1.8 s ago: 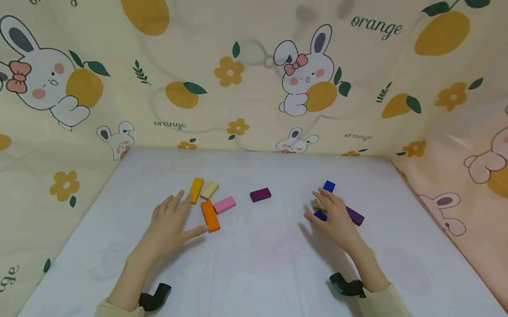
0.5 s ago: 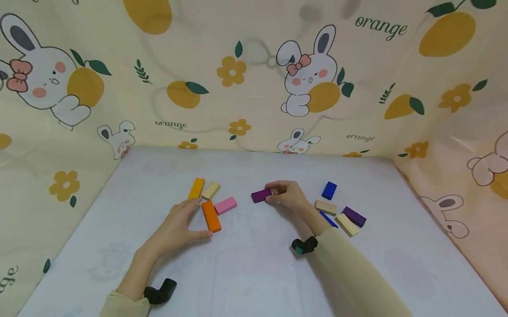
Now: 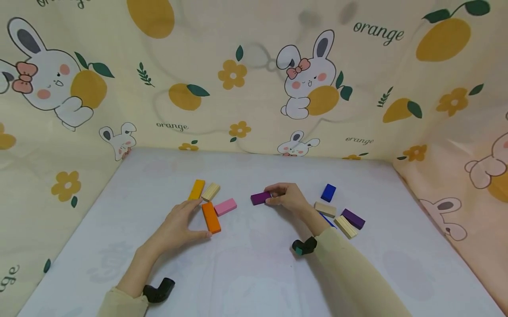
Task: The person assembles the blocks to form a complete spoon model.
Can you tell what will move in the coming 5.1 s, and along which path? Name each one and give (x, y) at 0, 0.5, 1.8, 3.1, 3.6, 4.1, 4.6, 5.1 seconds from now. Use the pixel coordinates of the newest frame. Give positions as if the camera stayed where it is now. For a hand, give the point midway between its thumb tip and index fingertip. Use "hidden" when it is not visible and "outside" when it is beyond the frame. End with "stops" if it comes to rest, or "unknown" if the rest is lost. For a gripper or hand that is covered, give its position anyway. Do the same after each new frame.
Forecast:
orange block: (211, 217) (211, 218) (230, 220) (259, 220) stops
left hand: (212, 217) (215, 218) (235, 219) (265, 218) stops

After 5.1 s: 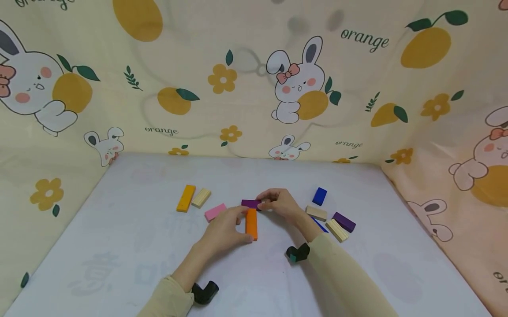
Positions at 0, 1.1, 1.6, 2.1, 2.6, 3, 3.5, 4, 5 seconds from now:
left hand: (256, 223) (256, 223) (256, 223) (256, 223) (256, 223) (256, 223) (256, 223) (256, 223) (218, 213)
right hand: (262, 202) (263, 205) (262, 204) (263, 205) (262, 205) (264, 207) (258, 213) stops

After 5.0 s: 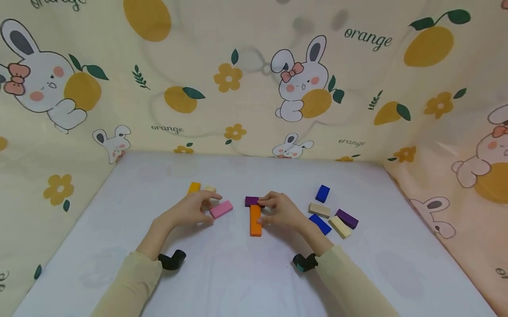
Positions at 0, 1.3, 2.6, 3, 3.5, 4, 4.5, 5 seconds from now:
pink block: (221, 210) (229, 219) (254, 249) stops
left hand: (223, 209) (233, 218) (257, 243) (259, 242) (260, 243) (260, 243) (260, 244) (246, 229)

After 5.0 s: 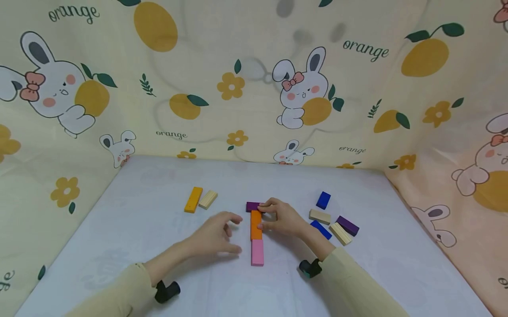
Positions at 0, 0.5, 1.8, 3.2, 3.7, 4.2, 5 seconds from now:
natural wood block: (208, 199) (208, 199) (207, 199) (207, 198) (209, 199) (234, 236) (248, 282)
left hand: (247, 233) (212, 197) (214, 199) (212, 197) (215, 198) (240, 234) (255, 280)

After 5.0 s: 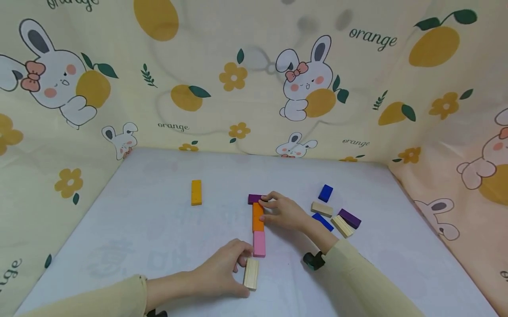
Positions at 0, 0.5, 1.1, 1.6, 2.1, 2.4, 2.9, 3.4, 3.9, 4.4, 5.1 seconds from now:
natural wood block: (251, 274) (257, 272) (260, 270) stops
left hand: (258, 272) (261, 267) (263, 264) stops
right hand: (263, 210) (264, 210) (263, 209) (263, 210) (263, 210) (263, 210) (264, 210) (263, 210) (264, 212) (265, 220) (262, 243)

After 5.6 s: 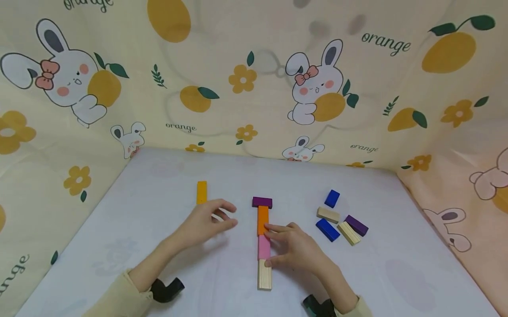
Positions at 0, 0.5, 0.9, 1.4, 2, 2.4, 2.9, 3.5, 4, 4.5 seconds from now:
yellow block: (202, 193) (202, 193) (202, 193) (202, 192) (202, 192) (203, 191) (203, 191) (204, 191) (204, 190) (226, 183)
left hand: (241, 219) (207, 189) (200, 188) (205, 193) (204, 193) (203, 193) (201, 194) (200, 195) (201, 193) (221, 185)

